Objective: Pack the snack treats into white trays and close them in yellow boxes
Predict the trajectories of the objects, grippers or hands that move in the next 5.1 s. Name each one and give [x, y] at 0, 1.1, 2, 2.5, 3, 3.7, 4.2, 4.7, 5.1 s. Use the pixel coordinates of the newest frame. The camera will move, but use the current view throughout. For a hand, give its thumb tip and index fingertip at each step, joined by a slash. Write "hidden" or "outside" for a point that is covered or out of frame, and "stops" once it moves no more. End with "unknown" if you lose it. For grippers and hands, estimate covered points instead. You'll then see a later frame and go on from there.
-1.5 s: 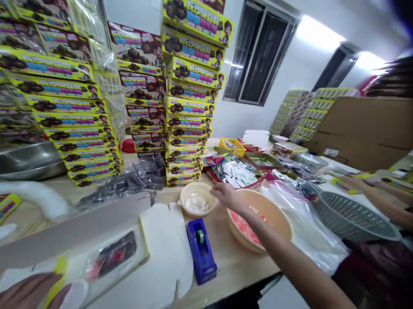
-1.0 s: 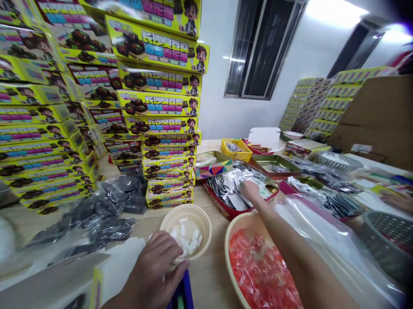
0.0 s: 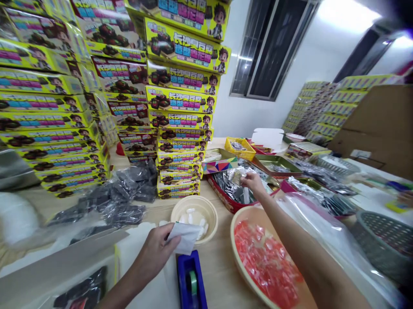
yellow snack box: [74, 279] [74, 279] [74, 279] [86, 288] [98, 301] [82, 306] [86, 301] stops
white sachet: [184, 237] [173, 265] outside outside outside outside outside [116, 273] [103, 300]
silver foil sachet: [241, 177] [233, 175] outside stops
left hand: [183, 235]/[181, 242] [162, 265]/[155, 281] outside/[37, 300] outside outside outside outside outside outside
right hand: [241, 177]/[242, 180] [232, 178]/[234, 182] [134, 301]/[137, 297] [100, 255]/[114, 253] unknown

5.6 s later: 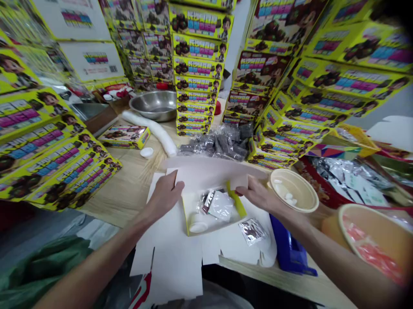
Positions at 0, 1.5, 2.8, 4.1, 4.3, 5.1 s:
yellow snack box: [212, 202] [207, 197] [204, 197] [204, 195] [212, 201] [222, 202]
left hand: [181, 182]/[181, 187] [190, 197]/[186, 185] [174, 185]/[169, 156] [184, 207]/[197, 191] [206, 204]/[223, 195] [224, 208]/[232, 195]
right hand: [239, 188]/[237, 189] [237, 199]/[234, 182] [230, 201]/[230, 188] [224, 207]/[223, 181] [231, 216]/[235, 184] [327, 283]/[317, 277]

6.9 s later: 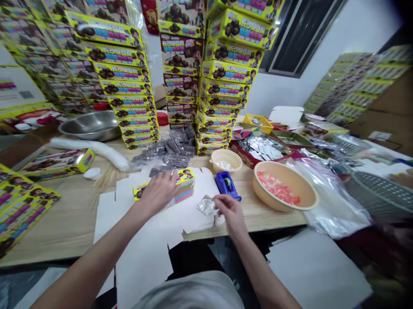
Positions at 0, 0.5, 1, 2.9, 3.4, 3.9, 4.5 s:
yellow snack box: [169, 187] [168, 189] [171, 192] [29, 154] stops
yellow snack box: hidden hidden hidden hidden hidden [125, 204] [158, 209]
strip of clear tape: hidden [237, 197] [221, 218] hidden hidden hidden hidden
left hand: [178, 185]/[178, 172] [161, 186]/[163, 178] [150, 195]/[153, 184] unknown
right hand: [215, 198]/[215, 196] [238, 195]/[237, 196] [226, 207]/[226, 208] unknown

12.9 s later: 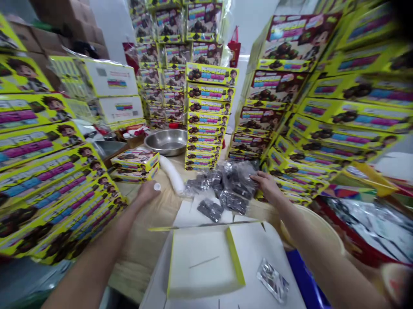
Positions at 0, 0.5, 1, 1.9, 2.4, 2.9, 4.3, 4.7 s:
silver foil sachet: [273, 280] [273, 280] [273, 280] [273, 280] [273, 280] [274, 278] hidden [300, 263]
dark snack in clear wrapper: [247, 176] [273, 189] [350, 245] [212, 224] [208, 227] [205, 230] stops
small white plastic cup: [157, 187] [148, 301] outside [128, 242] [180, 267] [188, 276] [223, 244] [223, 244]
left hand: [160, 189]/[157, 186] [158, 303]/[149, 277] outside [134, 255]/[130, 243] [184, 285]/[185, 259] [198, 294]/[196, 258] unknown
right hand: [250, 177]/[251, 178] [287, 197]/[289, 198] outside [231, 269]/[220, 270] [219, 264]/[216, 269] [274, 284]/[274, 278] [386, 245]/[382, 244] [369, 238]/[365, 233]

